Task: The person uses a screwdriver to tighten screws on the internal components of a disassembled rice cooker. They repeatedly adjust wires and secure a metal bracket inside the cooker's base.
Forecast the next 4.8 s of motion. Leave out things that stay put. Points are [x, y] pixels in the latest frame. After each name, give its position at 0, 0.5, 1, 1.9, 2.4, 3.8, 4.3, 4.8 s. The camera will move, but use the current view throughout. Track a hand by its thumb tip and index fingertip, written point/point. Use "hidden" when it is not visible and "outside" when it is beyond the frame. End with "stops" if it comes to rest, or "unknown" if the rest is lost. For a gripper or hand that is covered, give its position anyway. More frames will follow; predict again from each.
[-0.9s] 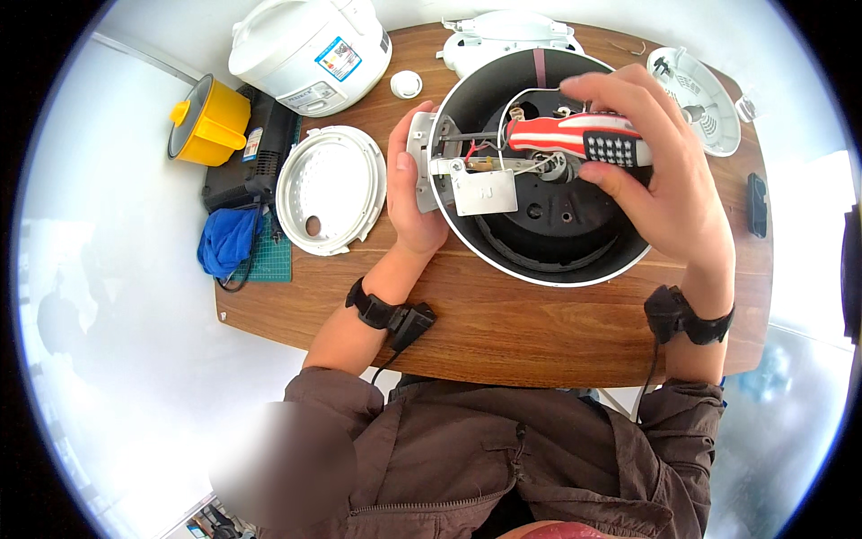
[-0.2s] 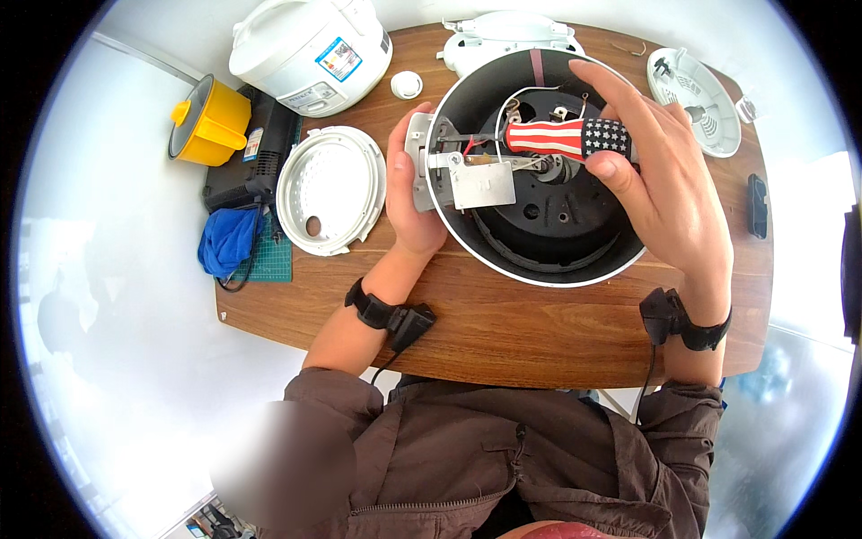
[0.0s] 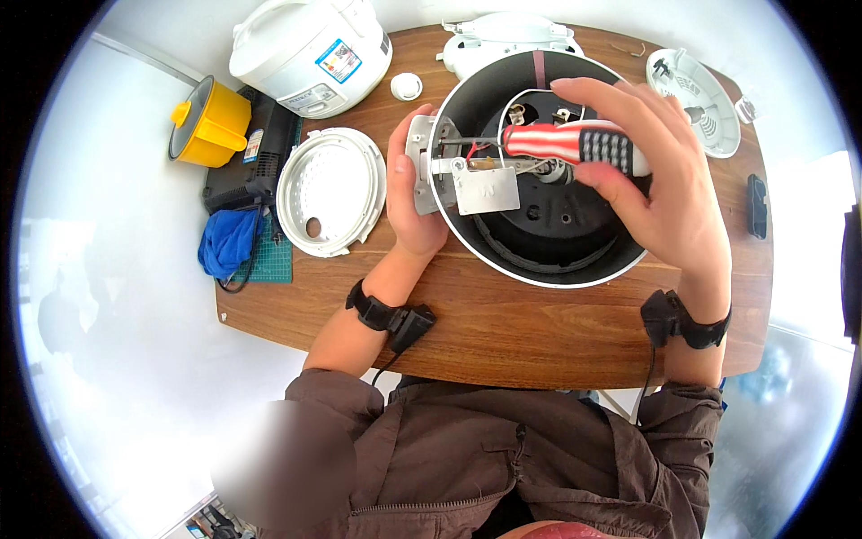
right hand: [588, 167]/[571, 93] [595, 156]/[574, 79] [602, 144]/[582, 77] [611, 154]/[583, 94] [614, 151]/[591, 109] [597, 169]/[589, 113] [605, 115]/[597, 97] [617, 128]/[618, 116]

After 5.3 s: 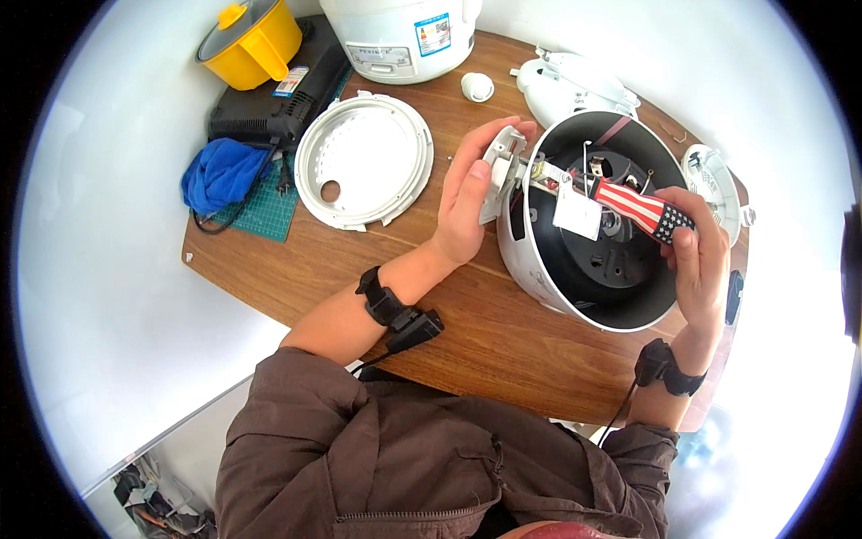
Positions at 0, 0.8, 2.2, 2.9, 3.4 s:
grey-white control panel cover: [500, 172] hidden [495, 170] [470, 149] [462, 137]
right hand: [670, 229]/[666, 192] [646, 246]/[664, 184] [653, 219]/[659, 190] [644, 241]/[656, 198] [638, 240]/[655, 197]

